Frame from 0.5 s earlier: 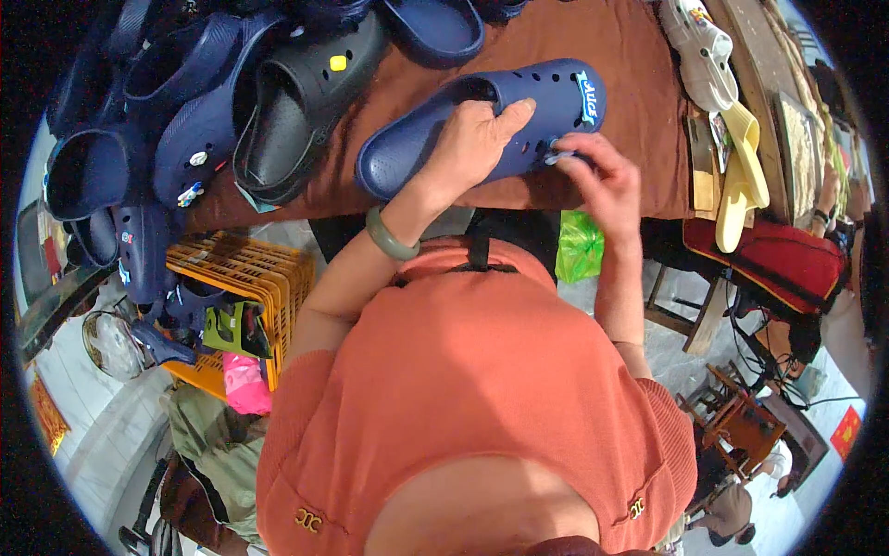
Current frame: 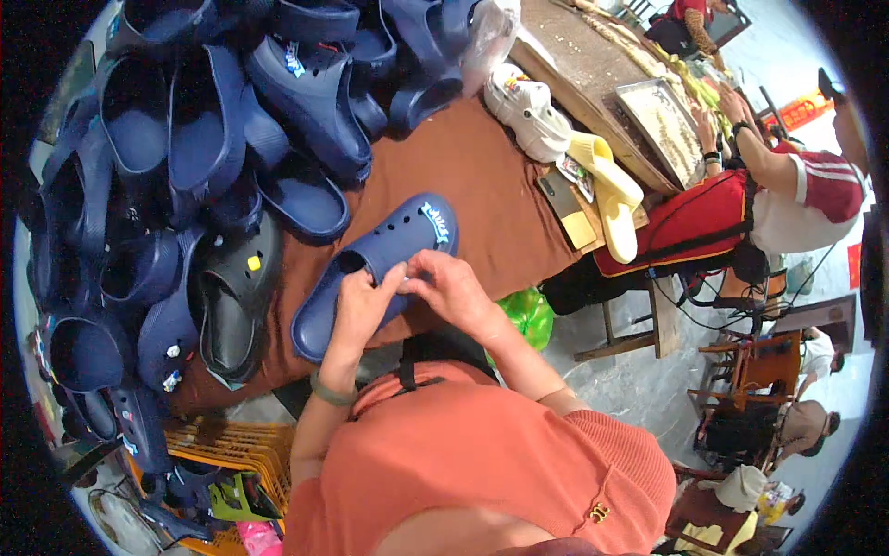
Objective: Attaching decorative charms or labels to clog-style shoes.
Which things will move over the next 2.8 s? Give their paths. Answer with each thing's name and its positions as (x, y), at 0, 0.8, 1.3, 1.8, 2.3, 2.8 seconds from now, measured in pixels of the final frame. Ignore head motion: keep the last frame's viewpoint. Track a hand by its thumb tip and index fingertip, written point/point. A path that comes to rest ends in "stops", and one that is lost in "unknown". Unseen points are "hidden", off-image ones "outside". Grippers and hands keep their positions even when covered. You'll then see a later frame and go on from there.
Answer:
small white star charm: (421, 276) (401, 279) (398, 278) (401, 274) (408, 277) (410, 274)
small blue charm: hidden hidden (464, 275) (487, 225) (409, 212) (396, 215)
left hand: (400, 269)/(399, 274) (405, 283)/(404, 276) (402, 284)/(394, 274) (407, 284)/(392, 270) stops
right hand: (407, 285)/(413, 272) (413, 302)/(405, 281) (465, 256)/(450, 254) (494, 221)/(484, 209) (413, 211)/(412, 203) (396, 223)/(392, 213)

